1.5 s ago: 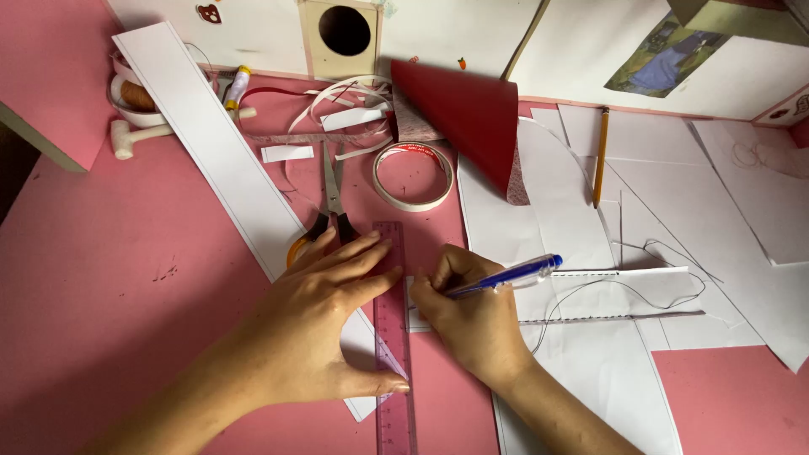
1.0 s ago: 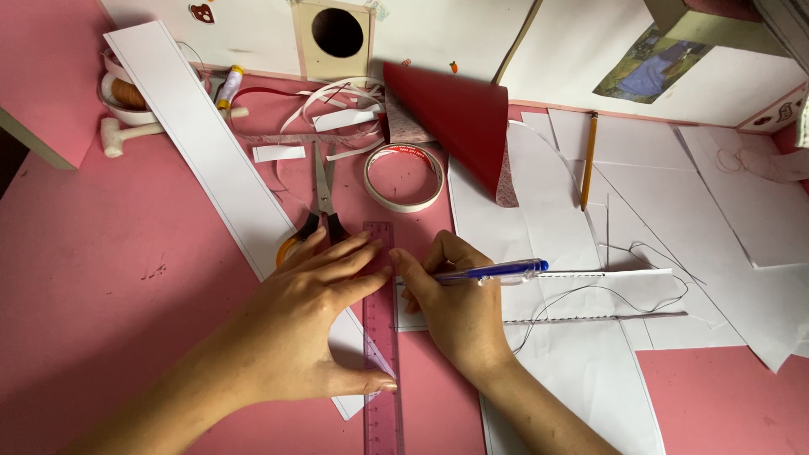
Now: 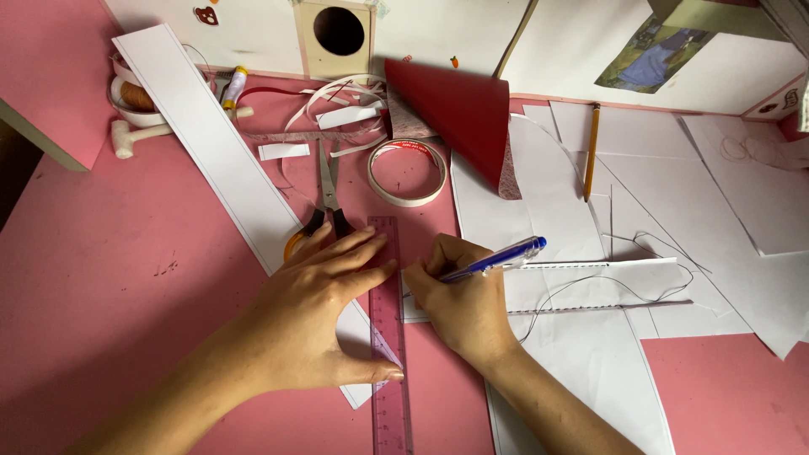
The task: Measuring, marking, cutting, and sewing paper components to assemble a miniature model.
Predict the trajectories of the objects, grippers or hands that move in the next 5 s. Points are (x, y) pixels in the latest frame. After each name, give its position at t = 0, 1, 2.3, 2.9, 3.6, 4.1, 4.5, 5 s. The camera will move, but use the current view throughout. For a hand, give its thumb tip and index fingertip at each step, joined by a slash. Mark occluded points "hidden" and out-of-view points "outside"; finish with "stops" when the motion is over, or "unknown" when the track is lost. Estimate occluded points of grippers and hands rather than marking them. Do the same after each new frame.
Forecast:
blue ballpoint pen: (480, 265) (502, 254) outside hidden outside outside (466, 297) (451, 305)
pink transparent ruler: (387, 336) (339, 378) hidden hidden outside outside outside (309, 435)
long white strip with red back: (248, 206) (248, 206) (193, 405) (739, 254) (569, 372) (580, 379) (570, 379) (570, 379)
left hand: (397, 381)/(392, 268) (338, 402)/(386, 300) unknown
right hand: (417, 270)/(444, 285) (435, 245)/(455, 273) outside unknown

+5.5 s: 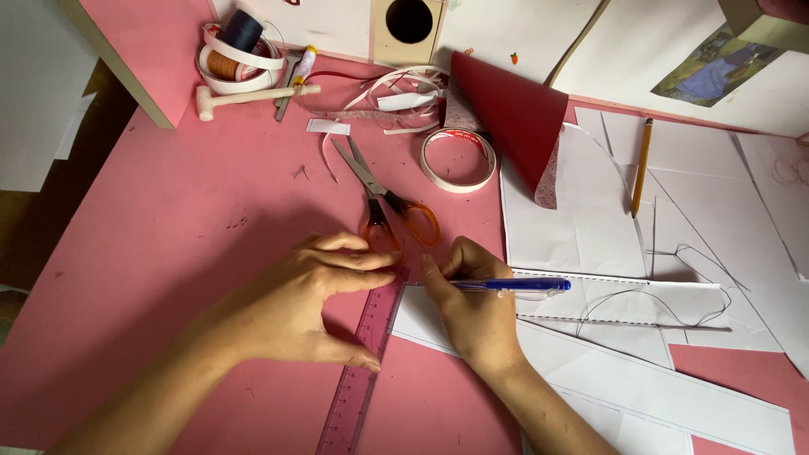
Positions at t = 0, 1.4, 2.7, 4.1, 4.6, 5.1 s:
blue ballpoint pen: (493, 284) (479, 297) (490, 288) hidden hidden hidden
pink transparent ruler: (363, 363) (355, 373) (350, 371) (308, 293) (281, 270) (281, 270)
long white strip with red back: (588, 373) (588, 373) (588, 373) (588, 373) (584, 355) (482, 109)
left hand: (375, 372)/(397, 273) (372, 372)/(398, 273) (370, 371)/(389, 276) (304, 197)/(312, 167) (520, 421)/(542, 346) (483, 309)/(426, 347)
right hand: (426, 258)/(453, 290) (405, 288)/(443, 313) (420, 259)/(444, 291) unknown

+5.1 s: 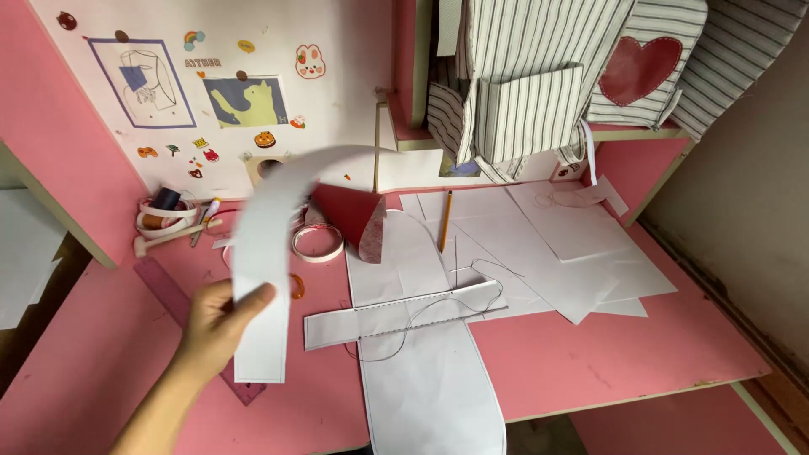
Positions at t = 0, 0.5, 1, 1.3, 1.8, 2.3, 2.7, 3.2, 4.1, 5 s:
blue ballpoint pen: hidden (526, 283) (538, 262) stops
long white strip with red back: (272, 209) (197, 307) (162, 353) (162, 329) (164, 323) (156, 324) (176, 321) (159, 341) (180, 372) (180, 372)
oval paper piece with stitched band: (406, 315) (406, 315) (406, 315) (406, 315) (406, 315) (410, 314) (433, 310) stops
sewing needle with dark thread: (455, 259) (455, 259) (458, 261) (459, 264) (353, 284) (299, 311) (336, 309) (331, 307) (323, 312) (319, 317)
left hand: (270, 297)/(247, 327) (251, 319)/(192, 278) (257, 344)/(175, 293) (242, 351)/(192, 278) (251, 337)/(191, 272) (248, 340)/(190, 275) (266, 340)/(210, 270) (256, 350)/(212, 385) (310, 323)/(313, 321) (316, 323)/(314, 325)
right hand: (719, 418)/(746, 370) (529, 298)/(526, 265) (472, 268)/(462, 265) (482, 271)/(465, 261) (356, 291)/(350, 291) (304, 324)/(299, 306) (346, 319)/(335, 304) (328, 308)/(326, 308) (320, 310)/(316, 309) (319, 312)/(313, 312)

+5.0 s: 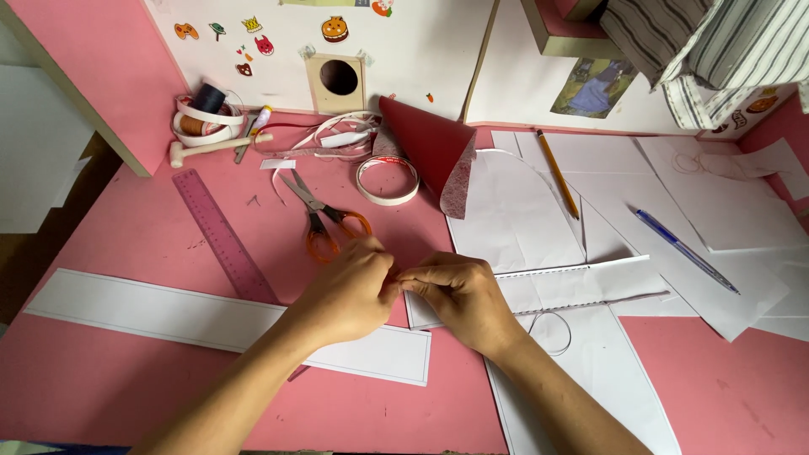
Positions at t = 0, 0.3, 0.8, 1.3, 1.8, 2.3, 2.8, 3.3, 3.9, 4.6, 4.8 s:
long white strip with red back: (225, 324) (225, 324) (225, 324) (225, 324) (225, 324) (225, 324) (225, 324) (225, 324) (220, 325) (208, 335) (207, 336)
sewing needle with dark thread: (393, 279) (395, 279) (396, 279) (395, 279) (410, 275) (409, 280) (408, 289) (409, 291) (424, 262) (417, 273) (415, 271)
left hand: (392, 288)/(386, 289) (396, 287)/(387, 290) (400, 286)/(386, 294) (397, 289)/(384, 289) (394, 283)/(392, 286) (402, 290)/(394, 289) (406, 285)/(388, 297) (407, 286)/(392, 297) (385, 389)/(383, 331) (403, 291)/(406, 292) (405, 288)/(407, 290)
right hand: (402, 279)/(394, 278) (404, 280)/(395, 278) (407, 280)/(397, 280) (406, 284)/(395, 281) (415, 279)/(409, 273) (418, 290)/(413, 276) (418, 299)/(416, 300) (417, 295)/(418, 299) (429, 265)/(430, 259) (428, 274)/(423, 272) (429, 273)/(424, 271)

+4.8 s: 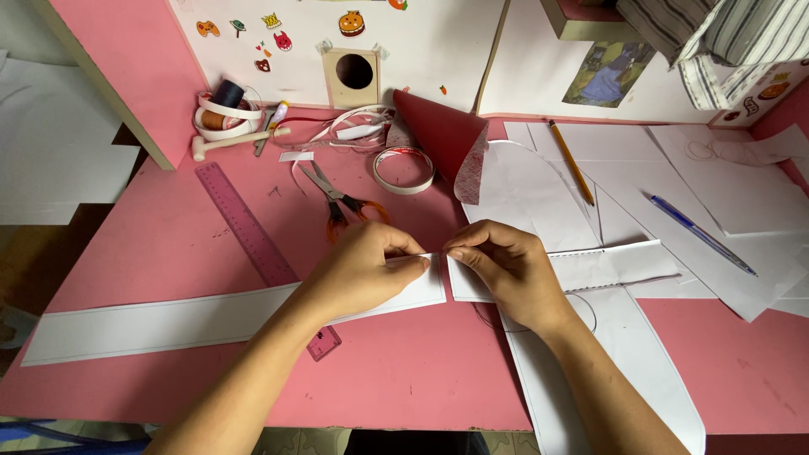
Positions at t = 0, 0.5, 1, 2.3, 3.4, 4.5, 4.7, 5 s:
left hand: (429, 268)/(429, 271) (429, 266)/(429, 271) (432, 263)/(428, 272) (426, 260)/(428, 264) (427, 260)/(426, 254) (423, 259)/(431, 254) (420, 263)/(425, 247) (417, 269)/(419, 247)
right hand: (452, 252)/(447, 251) (450, 252)/(444, 252) (451, 252)/(446, 252) (449, 249)/(447, 255) (450, 245)/(446, 253) (445, 250)/(439, 253) (449, 268)/(442, 237) (446, 272)/(434, 257)

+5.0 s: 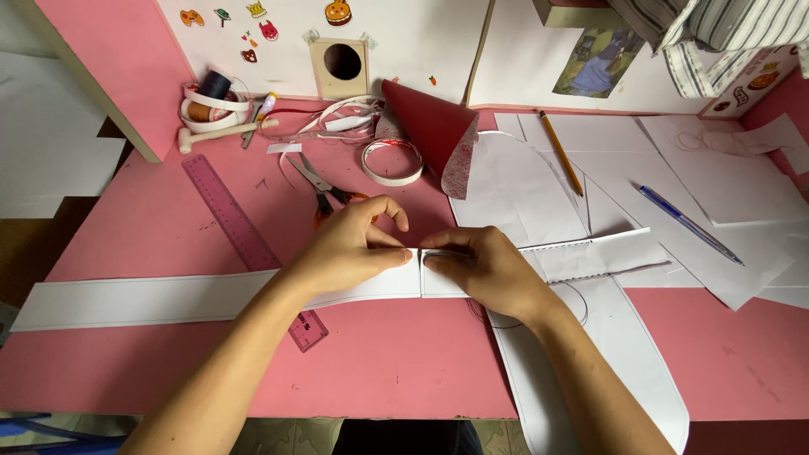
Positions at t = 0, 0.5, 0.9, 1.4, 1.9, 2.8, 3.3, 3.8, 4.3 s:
long white strip with red back: (215, 298) (224, 283) (221, 281) (225, 272) (235, 280) (238, 241) (255, 239) (254, 237) (242, 245)
oval paper piece with stitched band: (541, 264) (544, 264) (543, 263) (546, 262) (550, 263) (558, 259) stops
sewing needle with dark thread: (431, 252) (435, 250) (430, 248) (430, 241) (433, 240) (447, 224) (436, 237) stops
left hand: (403, 260)/(405, 238) (399, 257)/(406, 239) (398, 258)/(405, 240) (399, 250)/(408, 247) (427, 251)/(426, 246) (395, 225)/(398, 244) (406, 233)/(406, 254) stops
right hand: (432, 263)/(421, 248) (431, 264)/(419, 260) (430, 256)/(426, 246) (441, 240)/(437, 242) (440, 240)/(442, 246) (453, 231)/(452, 229) (447, 236)/(440, 235) stops

